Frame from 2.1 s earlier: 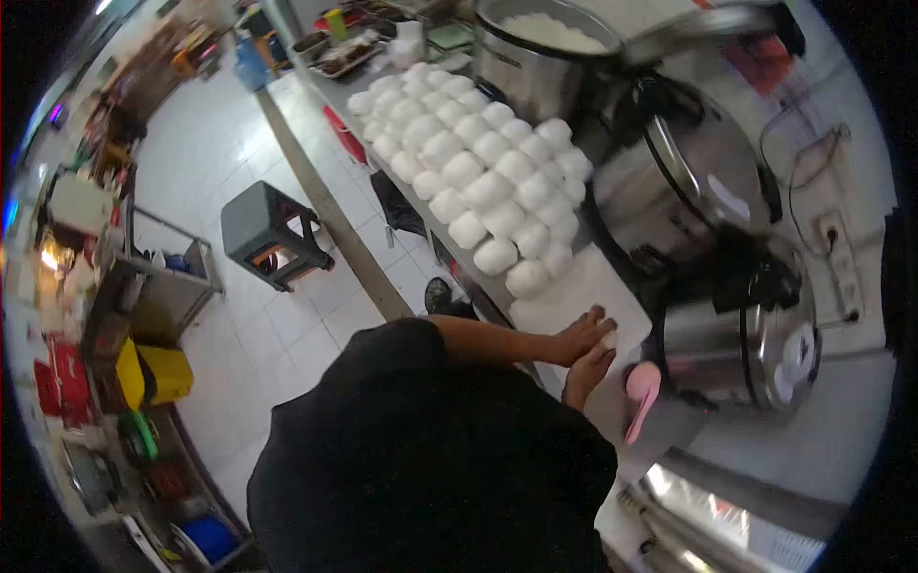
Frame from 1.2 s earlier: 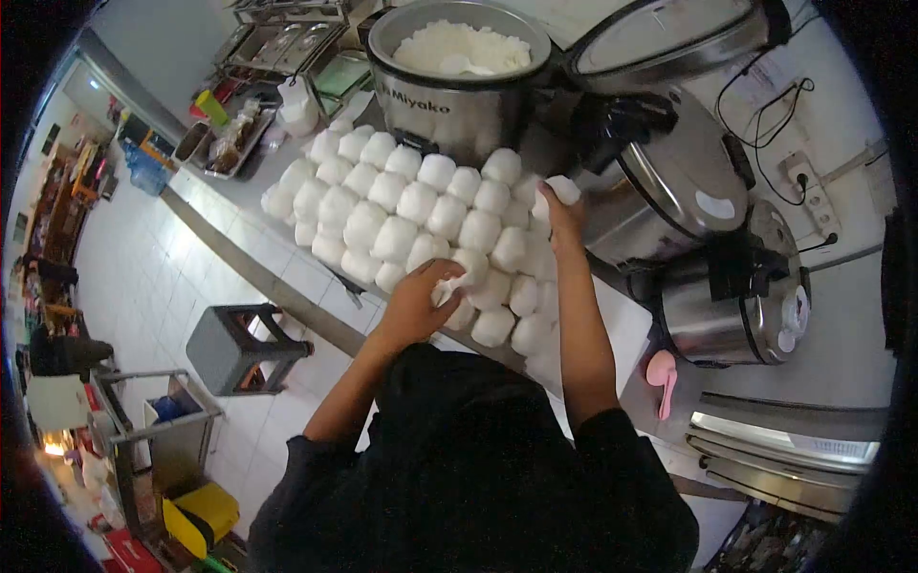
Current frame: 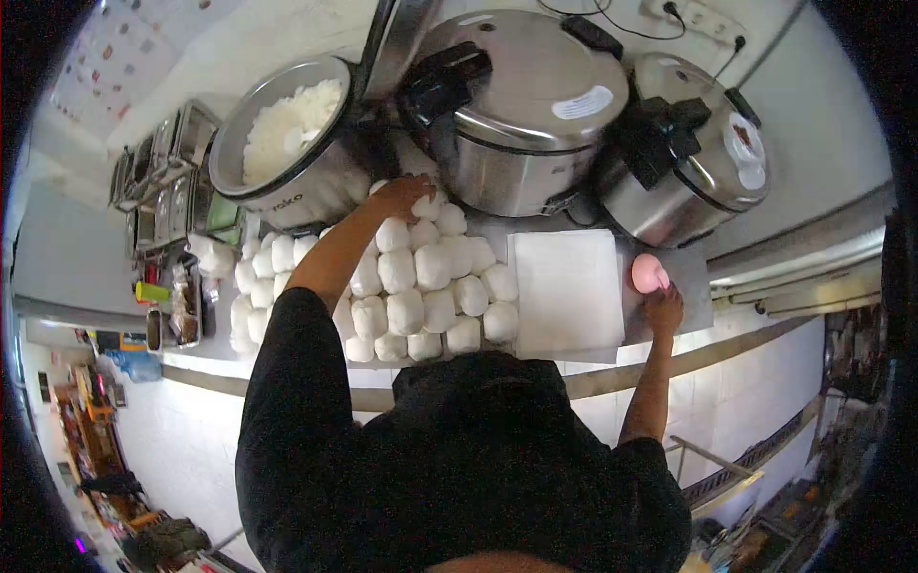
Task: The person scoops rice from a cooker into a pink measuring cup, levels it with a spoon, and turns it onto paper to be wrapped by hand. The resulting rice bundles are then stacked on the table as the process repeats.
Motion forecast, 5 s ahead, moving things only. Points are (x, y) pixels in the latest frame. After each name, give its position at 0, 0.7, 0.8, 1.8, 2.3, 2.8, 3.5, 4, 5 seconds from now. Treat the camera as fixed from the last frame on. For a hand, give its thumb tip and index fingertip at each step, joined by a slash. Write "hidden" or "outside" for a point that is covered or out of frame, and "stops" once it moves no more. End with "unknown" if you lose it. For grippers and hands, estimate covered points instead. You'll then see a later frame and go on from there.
pink measuring cup: (650, 275) (532, 238) (371, 217) (299, 113) (271, 166) (258, 82) (229, 157) (254, 165) (233, 151)
white rice spoon: (298, 139) (298, 139) (298, 139) (298, 139) (298, 139) (298, 139) (267, 148) (241, 157) (255, 135)
left hand: (421, 222)/(435, 194) (313, 235)/(292, 215) (273, 232)/(232, 220) (280, 218)/(226, 203) (256, 224)/(219, 207) (229, 130)/(243, 127) (200, 193)/(216, 179) (227, 184)/(238, 170) (218, 178)/(232, 168)
right hand: (655, 293)/(671, 283) (541, 262)/(551, 231) (387, 223)/(391, 192) (305, 116)/(312, 110) (280, 164)/(295, 162) (259, 99)/(255, 113) (255, 145)/(256, 142) (235, 146)/(265, 149) (264, 131)/(289, 129)

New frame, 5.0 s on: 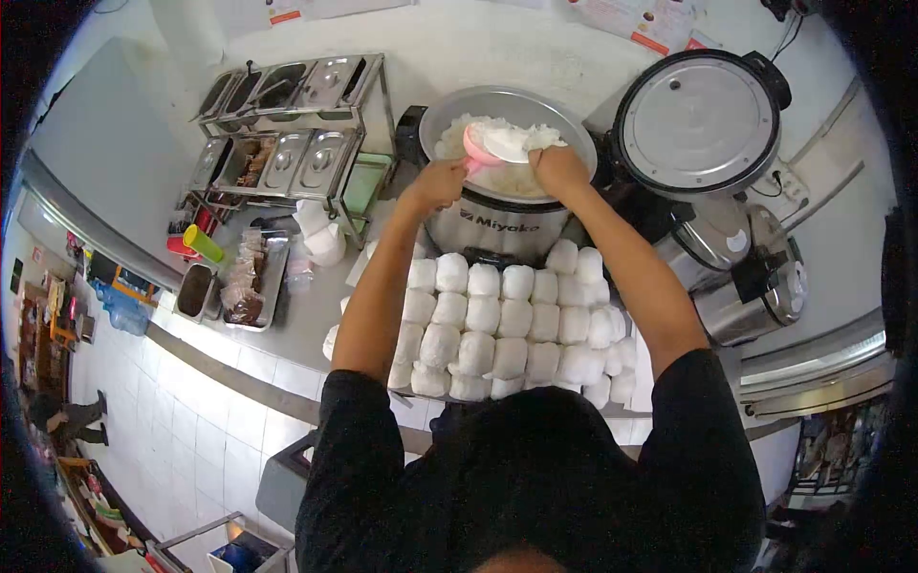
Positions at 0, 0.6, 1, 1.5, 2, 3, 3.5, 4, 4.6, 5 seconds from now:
pink measuring cup: (483, 146) (487, 143) (488, 145) (494, 150) (559, 312) (722, 388) (717, 394) (716, 393) (713, 369) (695, 355)
white rice spoon: (508, 145) (505, 127) (534, 144) (572, 160) (608, 176) hidden hidden hidden hidden hidden
white paper wrapper with rice: hidden hidden hidden hidden (702, 361) (680, 367) (668, 364) (668, 366) (683, 364) (673, 361)
left hand: (470, 165)/(475, 162) (461, 165)/(467, 151) (464, 176)/(469, 161) (473, 173)/(477, 167) (585, 354)/(546, 330) (656, 379)/(656, 375) (647, 362)/(658, 354) (655, 355)/(655, 351) (682, 405)/(688, 388) (665, 400)/(665, 390)
right hand: (533, 149)/(544, 160) (533, 130)/(544, 148) (558, 146)/(572, 155) (531, 144)/(536, 142) (587, 361)/(568, 335) (719, 405)/(717, 405) (714, 410)/(711, 409) (713, 409)/(711, 408) (721, 385)/(713, 379) (706, 373)/(713, 355)

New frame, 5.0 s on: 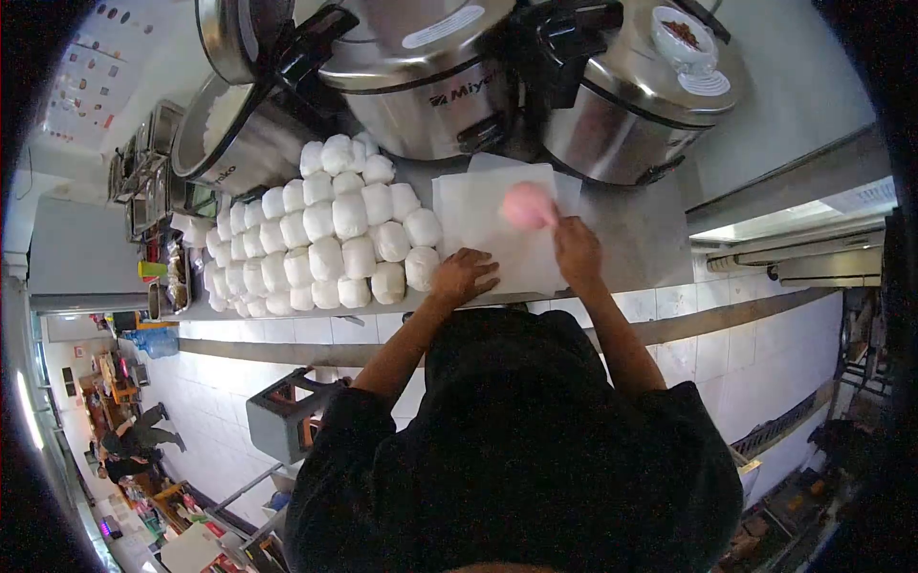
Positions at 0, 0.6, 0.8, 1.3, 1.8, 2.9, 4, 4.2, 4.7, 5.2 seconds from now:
pink measuring cup: (529, 208) (578, 220) (578, 220) (625, 216) (624, 230) stops
white paper wrapper with rice: (495, 223) (507, 215) (508, 214) (512, 212) (514, 223) (507, 238) (514, 236) stops
left hand: (493, 281)/(494, 267) (526, 286)/(529, 264) (517, 282)/(519, 272) (526, 257)/(523, 250) (476, 272)/(472, 262) (518, 264)/(526, 235) (489, 228)/(490, 220) (496, 234)/(494, 226) (492, 225)/(488, 219) (506, 251)/(489, 215)
right hand: (557, 233)/(556, 203) (546, 284)/(546, 271) (542, 290)/(547, 270) (637, 248)/(653, 232) (553, 278)/(552, 272) (536, 240)/(530, 231) (538, 232)/(546, 221) (543, 225)/(549, 223) (538, 221)/(542, 218) (538, 228)/(543, 223)

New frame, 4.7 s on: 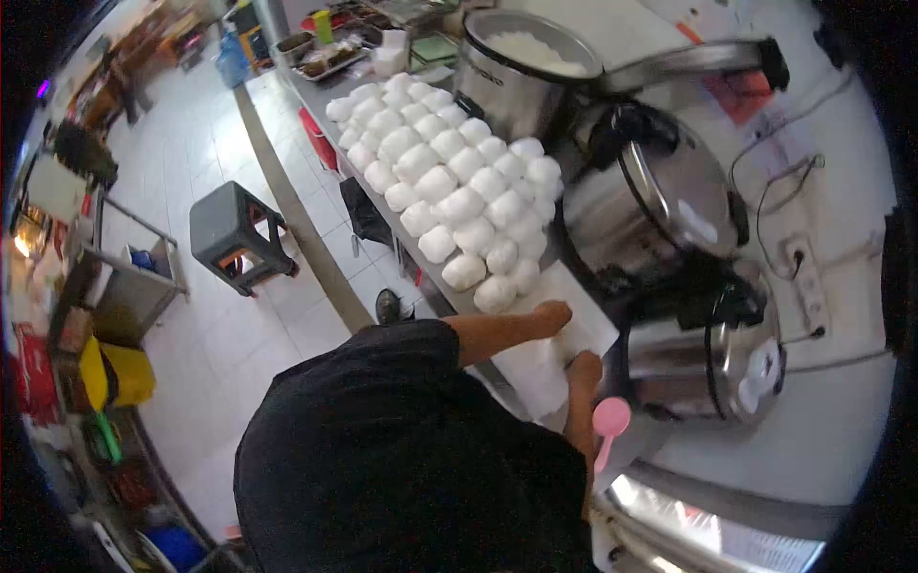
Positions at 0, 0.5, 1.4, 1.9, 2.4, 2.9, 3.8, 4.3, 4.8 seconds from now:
pink measuring cup: (611, 421) (611, 421) (611, 421) (611, 421) (611, 421) (610, 423) (541, 11) (538, 49) (501, 60)
white paper wrapper with rice: (562, 348) (563, 349) (587, 356) (556, 194) (546, 172) stops
left hand: (556, 328)/(557, 322) (546, 351)/(564, 321) (545, 406)/(588, 343) (477, 179)/(497, 146) (491, 157)/(505, 143) (533, 205)/(541, 197) (468, 63)/(455, 31) (474, 61)/(459, 26) (475, 61)/(457, 23)
right hand: (576, 359)/(579, 360) (575, 363)/(580, 363) (577, 337)/(577, 334) (555, 170)/(575, 198) (577, 241)/(595, 238) (600, 433)/(614, 438) (544, 20)/(553, 26) (553, 48)/(558, 49) (509, 61)/(523, 64)

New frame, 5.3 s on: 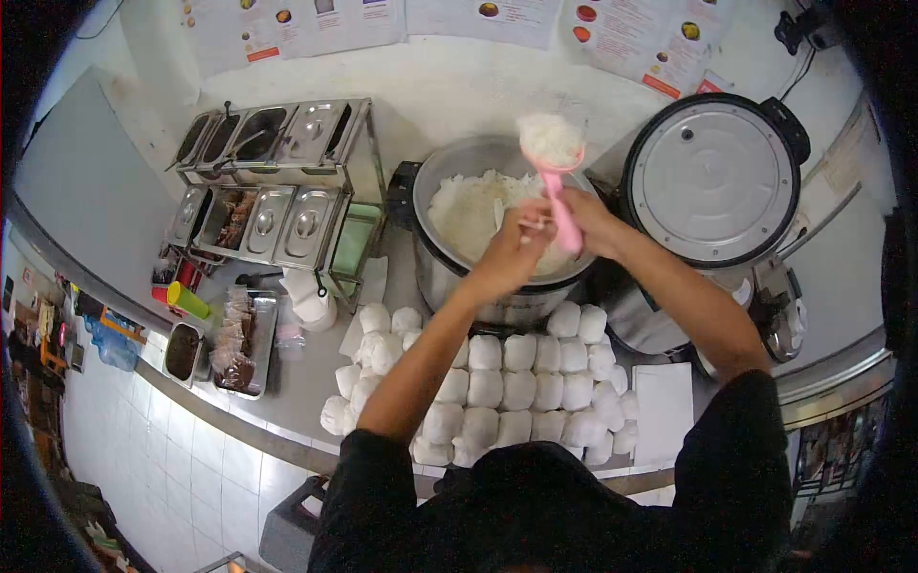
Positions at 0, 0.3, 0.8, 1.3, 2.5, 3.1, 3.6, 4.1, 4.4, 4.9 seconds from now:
pink measuring cup: (554, 158) (500, 152) (478, 211) (480, 214) (486, 218) (491, 219) (485, 212) (501, 223) (501, 219) (485, 209)
white rice spoon: (499, 213) (501, 246) (516, 208) (533, 165) (542, 188) (508, 199) (458, 226) (488, 202) (502, 189) hidden
left hand: (544, 229)/(533, 214) (483, 187)/(483, 174) (451, 251)/(454, 240) (452, 251)/(456, 233) (457, 246)/(467, 231) (464, 249)/(471, 233) (459, 255)/(462, 241) (472, 244)/(482, 231) (473, 254)/(471, 242) (458, 258)/(458, 245)
right hand: (553, 186)/(541, 198) (515, 208)/(503, 211) (518, 215)/(499, 198) (563, 172)/(578, 187) (560, 201)/(574, 204) (531, 212)/(545, 210) (522, 239)/(530, 250) (545, 229)/(540, 221) (550, 215)/(552, 217) (553, 206)/(556, 197)

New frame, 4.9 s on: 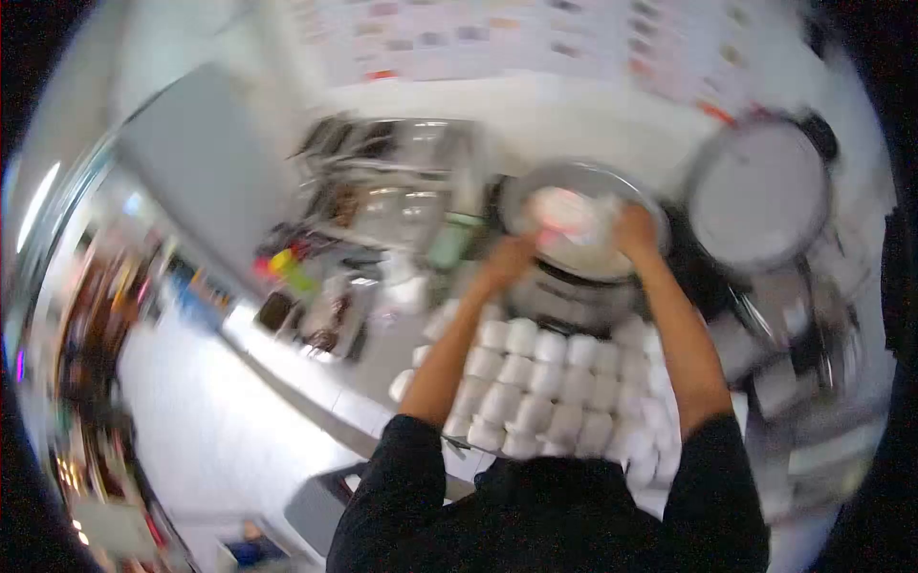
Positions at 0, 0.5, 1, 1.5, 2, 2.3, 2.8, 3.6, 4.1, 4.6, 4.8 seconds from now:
pink measuring cup: (561, 215) (523, 273) (565, 348) (746, 434) (721, 449) (753, 441) (764, 459) stops
left hand: (535, 254)/(537, 245) (517, 329)/(513, 300) (551, 421)/(550, 401) (718, 483)/(723, 453) (683, 499)/(690, 487) (679, 497)/(685, 488) (691, 488)/(692, 483) (711, 485)/(705, 482) (719, 484)/(717, 474) (721, 486)/(722, 476) (710, 483)/(708, 473)
right hand: (620, 219)/(624, 212) (624, 264)/(625, 263) (664, 341)/(661, 312) (738, 454)/(735, 446) (728, 462)/(733, 442) (750, 461)/(764, 444) (735, 482)/(744, 468) (733, 474)/(736, 471) (732, 481)/(734, 480) (722, 484)/(729, 478) (730, 484)/(734, 481)

